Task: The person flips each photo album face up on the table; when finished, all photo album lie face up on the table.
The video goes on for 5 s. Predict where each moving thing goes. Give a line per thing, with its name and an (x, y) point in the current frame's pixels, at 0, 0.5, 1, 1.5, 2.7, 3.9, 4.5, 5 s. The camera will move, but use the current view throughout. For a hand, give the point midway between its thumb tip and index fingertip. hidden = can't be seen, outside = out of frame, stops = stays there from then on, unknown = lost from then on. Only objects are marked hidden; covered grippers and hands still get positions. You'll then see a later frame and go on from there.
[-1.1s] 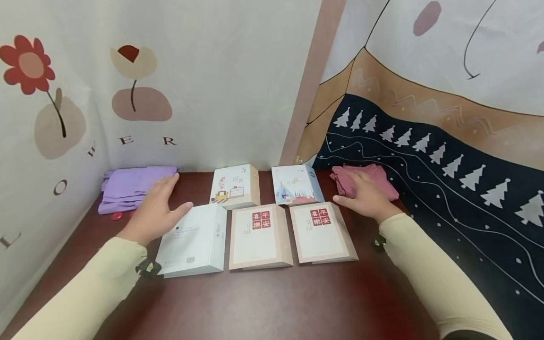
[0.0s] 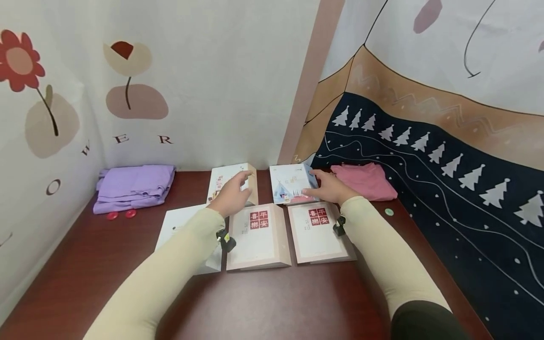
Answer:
white photo album with blue tent illustration: (292, 184) (291, 184) (293, 183) (296, 181) (293, 180) (289, 170) (295, 163) (302, 173)
left hand: (244, 178) (266, 186) (270, 185) (272, 183) (269, 182) (266, 159) (277, 169) (277, 177)
right hand: (300, 180) (296, 183) (299, 184) (301, 181) (300, 181) (281, 170) (287, 163) (306, 164)

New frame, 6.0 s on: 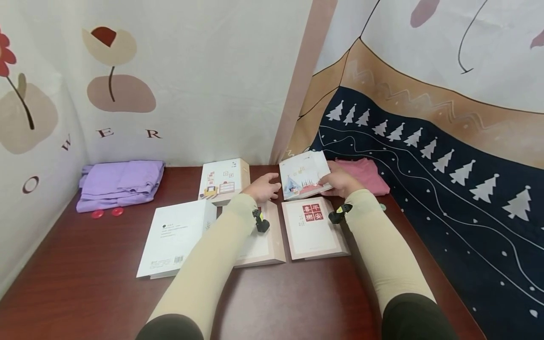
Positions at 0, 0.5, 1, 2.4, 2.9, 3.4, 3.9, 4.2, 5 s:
white photo album with blue tent illustration: (304, 175) (303, 177) (303, 178) (288, 178) stops
left hand: (271, 178) (277, 181) (280, 186) (223, 166) (195, 175) (195, 178) (194, 179) (193, 178) (196, 167)
right hand: (313, 174) (316, 185) (313, 180) (262, 173) (233, 177) (229, 179) (230, 182) (229, 183) (219, 176)

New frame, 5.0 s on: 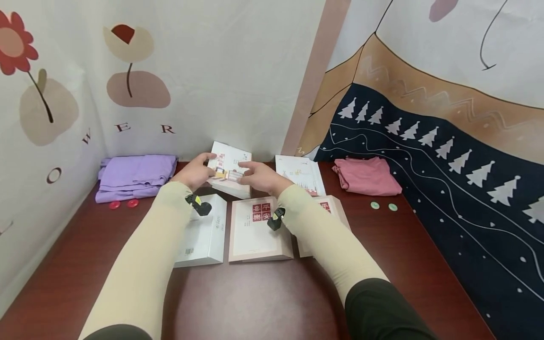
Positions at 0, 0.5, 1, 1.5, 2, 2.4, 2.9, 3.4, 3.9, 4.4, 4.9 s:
plain white photo album with gray lettering: (196, 230) (196, 230) (196, 230) (196, 230) (196, 230) (196, 230) (196, 230) (192, 232) (190, 232) (186, 226) (190, 222)
left hand: (207, 163) (215, 151) (220, 169) (207, 174) (198, 173) (181, 184) (160, 208) (155, 228) (155, 233) (153, 223) (153, 210)
right hand: (230, 172) (229, 159) (240, 166) (244, 173) (240, 169) (221, 181) (201, 217) (194, 234) (192, 236) (200, 235) (190, 225)

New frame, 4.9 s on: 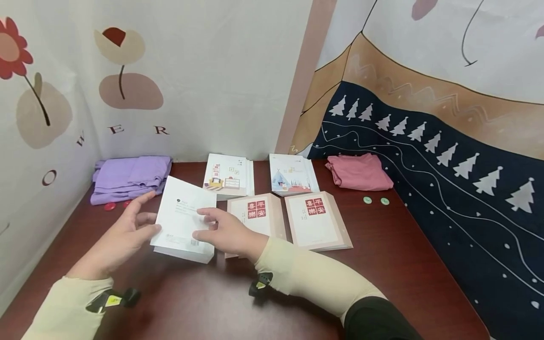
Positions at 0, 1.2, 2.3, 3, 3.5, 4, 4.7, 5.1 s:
plain white photo album with gray lettering: (184, 219) (195, 225) (183, 230) stops
left hand: (148, 209) (165, 228) (154, 230) (214, 221) (224, 223) (224, 222) (225, 223) (229, 219)
right hand: (185, 224) (209, 220) (203, 218) (257, 208) (262, 218) (259, 220) stops

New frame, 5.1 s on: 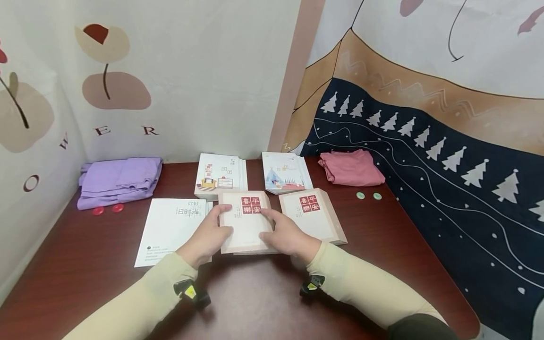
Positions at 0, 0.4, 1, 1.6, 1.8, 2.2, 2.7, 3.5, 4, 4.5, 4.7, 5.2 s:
beige photo album with red characters: (246, 221) (248, 219) (257, 222) (251, 226) (248, 225) stops
left hand: (223, 219) (224, 205) (242, 217) (222, 220) (219, 218) (216, 218) (231, 209) (282, 221) (286, 220) (287, 221) (289, 222) (292, 213)
right hand: (253, 222) (247, 219) (260, 212) (269, 218) (262, 218) (260, 216) (281, 203) (321, 209) (321, 211) (317, 217) (316, 218) (311, 217)

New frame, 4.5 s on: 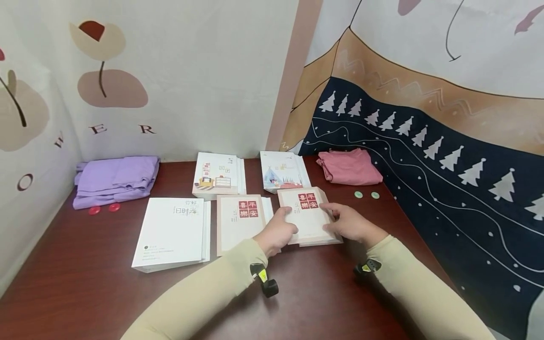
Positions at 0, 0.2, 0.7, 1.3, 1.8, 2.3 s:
left hand: (286, 220) (287, 222) (291, 213) (296, 203) (289, 212) (286, 215)
right hand: (315, 216) (314, 217) (309, 216) (309, 200) (327, 208) (317, 217)

